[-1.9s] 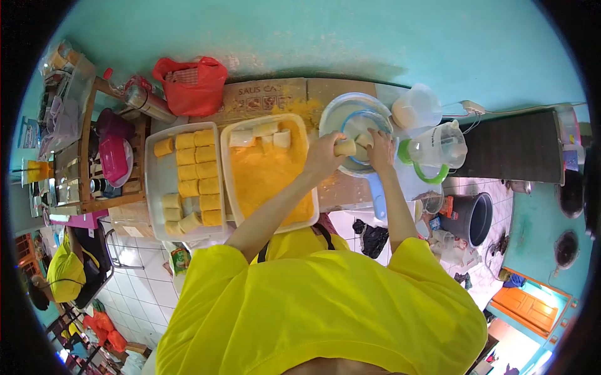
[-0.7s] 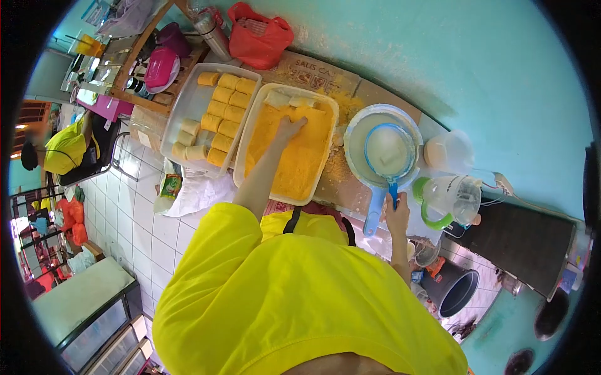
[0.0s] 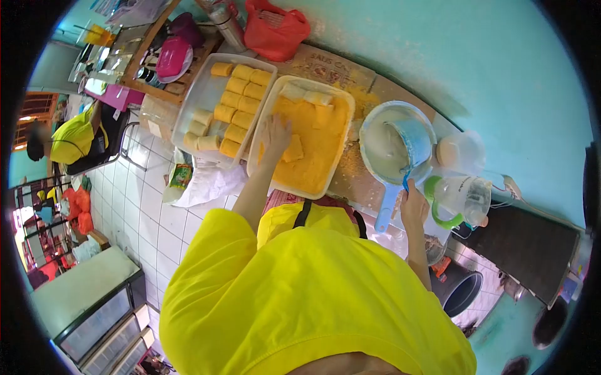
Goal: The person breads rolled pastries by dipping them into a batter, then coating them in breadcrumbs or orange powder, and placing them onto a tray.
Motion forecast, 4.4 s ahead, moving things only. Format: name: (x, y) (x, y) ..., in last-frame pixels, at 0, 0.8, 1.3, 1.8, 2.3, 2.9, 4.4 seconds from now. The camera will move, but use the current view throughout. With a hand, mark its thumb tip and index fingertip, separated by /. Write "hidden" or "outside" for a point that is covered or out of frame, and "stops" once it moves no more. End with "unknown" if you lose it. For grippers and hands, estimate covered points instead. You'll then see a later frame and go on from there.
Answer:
blue plastic strainer: (406, 143) (401, 147) (418, 144) (394, 145) (401, 147) (401, 145) (397, 141)
rolled pastry: hidden hidden (408, 150) (374, 147) (379, 149) (386, 147) (396, 145)
rolled pastry: hidden hidden (410, 135) (378, 134) (383, 136) (390, 135) (396, 129)
rolled pastry: (293, 148) (298, 154) (268, 127) (215, 83) stops
rolled pastry: (202, 116) (202, 116) (202, 116) (201, 120) (200, 123) (193, 106) (268, 141)
left hand: (291, 120)/(277, 114) (300, 163)/(300, 144) (272, 127)/(273, 118) (213, 76)/(210, 79) (210, 119)/(209, 106) (197, 112)/(197, 103) (274, 145)/(274, 138)
right hand: (406, 192)/(409, 182) (404, 186)/(407, 184) (415, 189)/(422, 187) (386, 182)/(391, 186) (390, 183)/(396, 188) (389, 184)/(396, 187) (378, 194)/(386, 190)

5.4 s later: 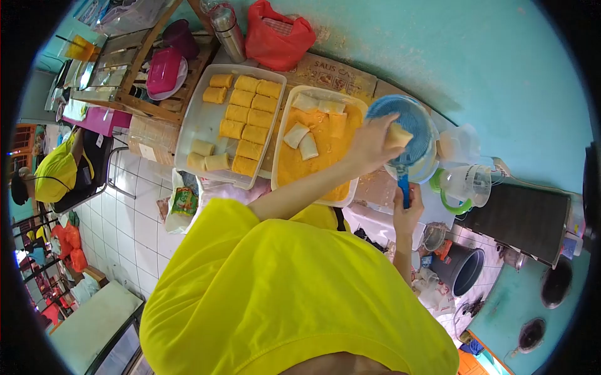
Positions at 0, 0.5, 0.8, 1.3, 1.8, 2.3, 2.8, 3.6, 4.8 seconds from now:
blue plastic strainer: (402, 128) (419, 147) (406, 146) stops
rolled pastry: (308, 146) (308, 146) (302, 154) (304, 154) (314, 164) (314, 166) (302, 164) (318, 174) (206, 117)
rolled pastry: (397, 137) (414, 147) (407, 145) hidden hidden hidden hidden hidden hidden
left hand: (400, 145)/(395, 117) (313, 172)/(285, 165) (319, 152)/(304, 156) (318, 155)/(310, 159) (322, 178)/(306, 152) (322, 182)/(318, 162) (316, 181)/(311, 158) (317, 185)/(320, 165) (214, 116)/(212, 112)
right hand: (399, 190)/(403, 185) (419, 186)/(422, 184) (409, 182)/(409, 182) (401, 174)/(410, 167) (350, 165)/(355, 154) (349, 168)/(351, 155) stops

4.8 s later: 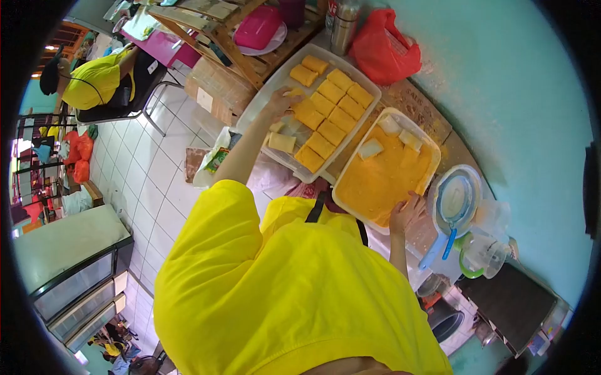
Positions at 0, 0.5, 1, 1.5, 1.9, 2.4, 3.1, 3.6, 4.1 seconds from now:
rolled pastry: (294, 95) (306, 168) (301, 167) stops
rolled pastry: (282, 142) (282, 142) (282, 142) (288, 143) (343, 144) (451, 202) hidden hidden hidden
rolled pastry: (275, 125) (275, 125) (275, 125) (275, 125) (275, 125) (274, 123) (377, 142) (453, 194) hidden
rolled pastry: (261, 132) (261, 132) (261, 132) (261, 132) (261, 132) (261, 132) (261, 132) (264, 136) (320, 130)
left hand: (302, 97)/(299, 92) (306, 172)/(317, 169) (304, 153)/(313, 144) (284, 150)/(294, 143) (340, 132)/(343, 115) (271, 127)/(281, 121) (344, 141)/(344, 115) (264, 137)/(273, 132) (316, 139)/(317, 122)
right hand: (405, 203)/(411, 193) (405, 202)/(411, 192) (404, 202)/(411, 191) (401, 184)/(408, 174) (342, 155)/(349, 143) (446, 206)/(457, 200) (366, 146)/(372, 136) (450, 197)/(461, 192) (367, 161)/(375, 148)

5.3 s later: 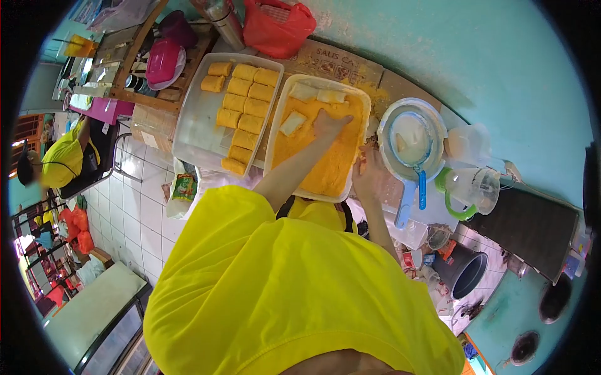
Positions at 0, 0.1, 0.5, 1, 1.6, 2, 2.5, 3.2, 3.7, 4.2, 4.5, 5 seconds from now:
rolled pastry: (292, 124) (292, 124) (292, 124) (292, 124) (292, 124) (292, 124) (292, 124) (292, 124) (292, 125) (317, 138) stops
rolled pastry: (335, 114) (335, 114) (322, 150) (317, 150) (311, 160) (310, 156) (214, 137) (221, 133) stops
left hand: (351, 118)/(323, 111) (348, 119)/(325, 113) (326, 138)/(317, 119) (325, 149)/(325, 129) (314, 171)/(318, 150) (303, 149)/(306, 143) (208, 131)/(212, 129) (326, 176)/(327, 171) (312, 141)/(300, 113) (325, 148)/(320, 131) (322, 153)/(314, 133) (324, 147)/(315, 123)
right hand: (362, 160)/(364, 148) (360, 160)/(363, 148) (377, 166)/(382, 155) (363, 177)/(369, 166) (358, 175)/(362, 165) (358, 172)/(363, 161) (357, 169)/(363, 157) (366, 181)/(373, 170) (372, 192)/(380, 182) (374, 186)/(382, 174) (370, 188)/(376, 176) (366, 189)/(371, 179)

